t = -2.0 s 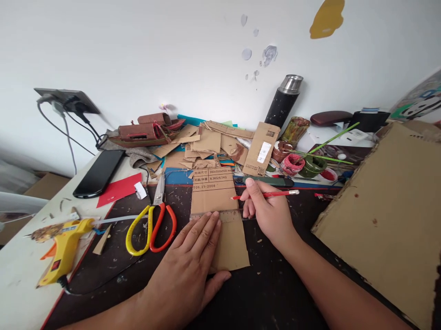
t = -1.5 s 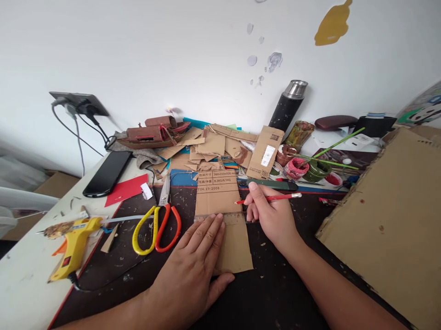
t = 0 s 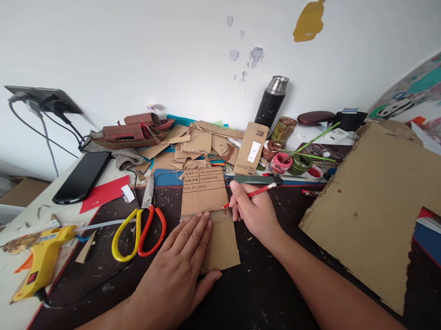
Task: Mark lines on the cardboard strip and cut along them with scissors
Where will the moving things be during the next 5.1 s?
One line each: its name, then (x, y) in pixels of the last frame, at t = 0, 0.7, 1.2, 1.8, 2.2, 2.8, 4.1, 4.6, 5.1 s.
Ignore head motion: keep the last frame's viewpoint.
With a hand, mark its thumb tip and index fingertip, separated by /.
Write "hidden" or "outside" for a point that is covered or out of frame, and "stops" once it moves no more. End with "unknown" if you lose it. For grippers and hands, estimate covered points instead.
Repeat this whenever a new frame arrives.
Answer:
right hand: (216, 180)/(215, 205) (217, 179)/(215, 205) (218, 179)/(215, 205) (217, 179)/(215, 204) (216, 178)/(216, 204) (218, 177)/(216, 204) (217, 178)/(216, 204) (224, 175)/(220, 199) (225, 173)/(222, 197)

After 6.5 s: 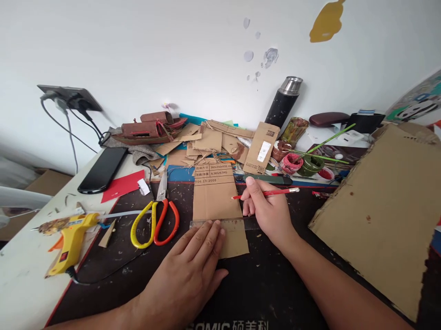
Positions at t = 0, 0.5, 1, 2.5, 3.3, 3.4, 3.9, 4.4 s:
right hand: (232, 176)/(229, 199) (229, 179)/(225, 202) (226, 182)/(223, 204) stops

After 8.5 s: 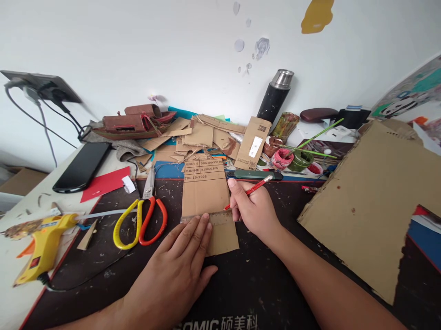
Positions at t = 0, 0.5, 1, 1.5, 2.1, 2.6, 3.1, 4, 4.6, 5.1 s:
right hand: (214, 177)/(217, 207) (213, 177)/(217, 207) (214, 177)/(217, 208) (215, 177)/(217, 207) (213, 177)/(216, 207) (214, 176)/(217, 206) (214, 177)/(216, 207) (216, 177)/(217, 205) (221, 172)/(221, 199) (221, 171)/(220, 199)

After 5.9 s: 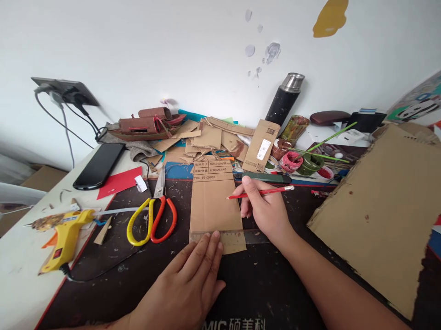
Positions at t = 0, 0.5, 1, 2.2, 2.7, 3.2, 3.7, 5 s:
right hand: (228, 174)/(220, 196) (236, 170)/(229, 194) (233, 169)/(230, 195) (229, 173)/(225, 197) (227, 174)/(223, 199) (225, 175)/(223, 199) (225, 176)/(222, 200) (218, 181)/(225, 216)

